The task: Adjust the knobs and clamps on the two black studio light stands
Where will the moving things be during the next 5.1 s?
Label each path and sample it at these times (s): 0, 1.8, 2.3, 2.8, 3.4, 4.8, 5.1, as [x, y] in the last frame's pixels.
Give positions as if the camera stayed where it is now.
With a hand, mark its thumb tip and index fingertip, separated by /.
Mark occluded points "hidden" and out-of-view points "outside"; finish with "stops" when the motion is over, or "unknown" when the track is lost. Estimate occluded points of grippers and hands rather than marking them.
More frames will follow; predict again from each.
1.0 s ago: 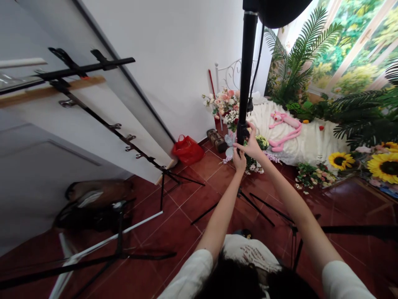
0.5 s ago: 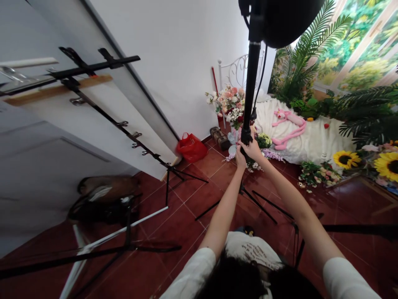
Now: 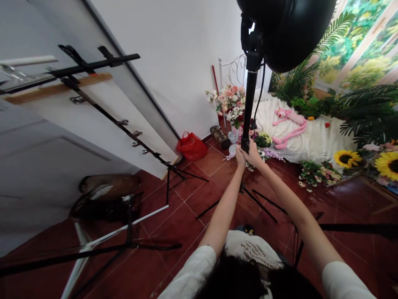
black light stand with round dome lamp: [246, 129] [246, 128] [246, 128] [246, 129] [246, 129] [263, 168] [263, 168]
black light stand with red-striped strobe head: [376, 228] [376, 228] [376, 228] [376, 228] [376, 228] outside outside
right hand: [240, 149]/[245, 137] [250, 145]/[251, 151] [248, 145]/[253, 153] [250, 148]/[252, 152] [300, 193]/[299, 192] [374, 293]/[369, 290] [393, 263]/[392, 262]

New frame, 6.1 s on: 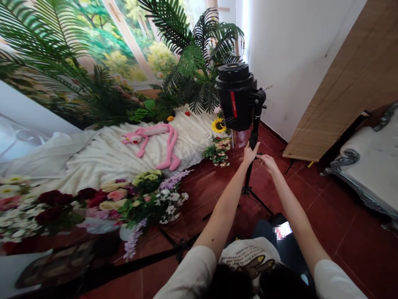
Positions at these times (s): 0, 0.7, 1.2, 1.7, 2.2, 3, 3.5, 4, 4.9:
black light stand with red-striped strobe head: [254, 133] [255, 133] [257, 129] [259, 121] [261, 114] [261, 114] [260, 117] [259, 120] [260, 126]
left hand: [260, 142]/[257, 144] [258, 145]/[256, 143] [254, 144]/[253, 142] [255, 137]/[254, 134] [257, 131]/[255, 129] [258, 131]/[256, 130] [261, 135]/[258, 137] [260, 137]/[256, 143] [240, 200]/[240, 201]
right hand: [256, 154]/[261, 157] [251, 155]/[255, 146] [251, 152]/[253, 144] [248, 154]/[253, 144] [254, 158]/[259, 154] [261, 151]/[259, 159] [257, 152]/[257, 157] [257, 150]/[256, 161] [262, 146]/[261, 158]

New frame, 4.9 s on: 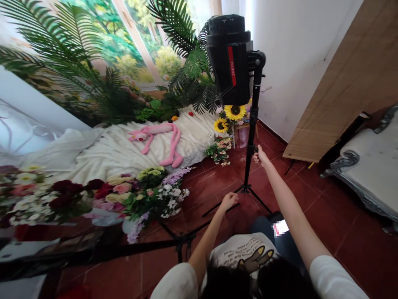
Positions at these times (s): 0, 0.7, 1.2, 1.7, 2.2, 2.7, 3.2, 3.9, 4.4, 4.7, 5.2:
black light stand with round dome lamp: [87, 255] [87, 255] [22, 243] [30, 243] [26, 242] [41, 237] [27, 244] outside outside outside outside
black light stand with red-striped strobe head: [254, 118] [192, 192] stops
left hand: [237, 193]/[237, 194] [116, 261]/[110, 270] [87, 246]/[82, 248] [87, 248]/[80, 249] [87, 249]/[84, 249] unknown
right hand: [259, 142]/[258, 153] [190, 172]/[193, 176] [113, 226]/[118, 233] [91, 237]/[98, 239] [102, 235]/[97, 238] [131, 236]/[120, 228] [111, 248]/[86, 250] [106, 247]/[83, 254] [84, 243]/[83, 239] [83, 242]/[80, 241] [94, 238]/[100, 241]

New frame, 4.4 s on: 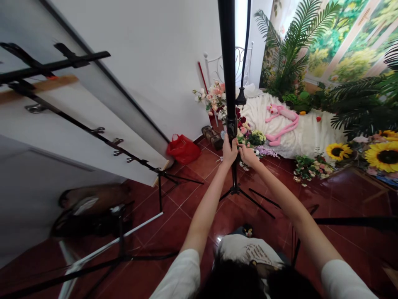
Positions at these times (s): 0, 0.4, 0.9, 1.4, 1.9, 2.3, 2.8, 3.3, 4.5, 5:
black light stand with round dome lamp: [231, 106] [232, 107] [234, 108] [233, 109] [234, 108] [234, 108] [234, 108] [232, 107] [233, 107] [262, 178]
left hand: [235, 138]/[235, 137] [235, 138]/[235, 138] [231, 144]/[238, 149] [230, 144]/[237, 153] [230, 144]/[237, 153] [231, 143]/[238, 153] [231, 144]/[237, 152] [231, 143]/[238, 152] [234, 146]/[238, 148] [263, 177]/[260, 171]
right hand: [240, 149]/[238, 146] [238, 147]/[236, 145] [239, 150]/[239, 153] [243, 145]/[240, 149] [242, 142]/[243, 148] [243, 148]/[246, 155] [241, 150]/[240, 156] [243, 148]/[243, 153] [280, 189]/[279, 185] [329, 229]/[328, 224]

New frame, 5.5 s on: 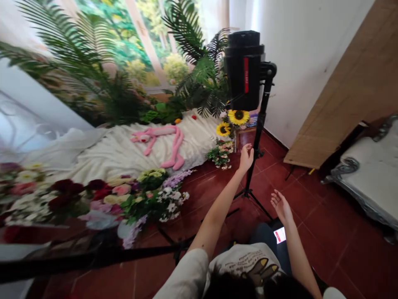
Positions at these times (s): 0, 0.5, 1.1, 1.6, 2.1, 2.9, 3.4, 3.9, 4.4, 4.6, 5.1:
black light stand with red-striped strobe head: [261, 121] [262, 119] [261, 119] [262, 119] [262, 119] [261, 119] [261, 119] [260, 123] [259, 129] [259, 128] [259, 132]
left hand: [254, 148]/[252, 145] [257, 137]/[260, 143] stops
right hand: [278, 193]/[276, 191] [268, 181]/[267, 180] [262, 151]/[266, 156] [262, 153]/[264, 154] [261, 152]/[264, 155] [266, 155]/[264, 156] [253, 139]/[265, 124] [251, 133]/[253, 122] [254, 146]/[252, 133] [257, 151]/[257, 136] [262, 164]/[259, 157]

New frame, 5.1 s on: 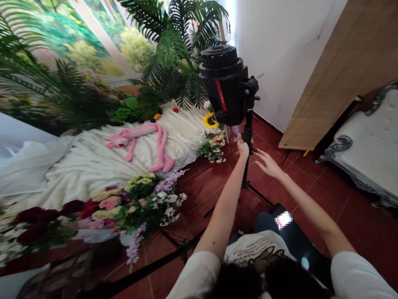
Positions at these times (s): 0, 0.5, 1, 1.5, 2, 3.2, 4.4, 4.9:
black light stand with red-striped strobe head: [249, 126] [248, 126] [248, 127] [249, 128] [250, 129] [233, 180] stops
left hand: [244, 133]/[250, 137] [238, 134]/[251, 139] [239, 134]/[251, 140] [239, 135]/[251, 140] [247, 169]/[248, 167] outside outside/[52, 295] outside/[53, 296]
right hand: [255, 163]/[252, 154] [255, 155]/[254, 147] [255, 152]/[255, 151] [250, 151]/[254, 154] [251, 148]/[253, 153] [192, 246]/[196, 244] unknown

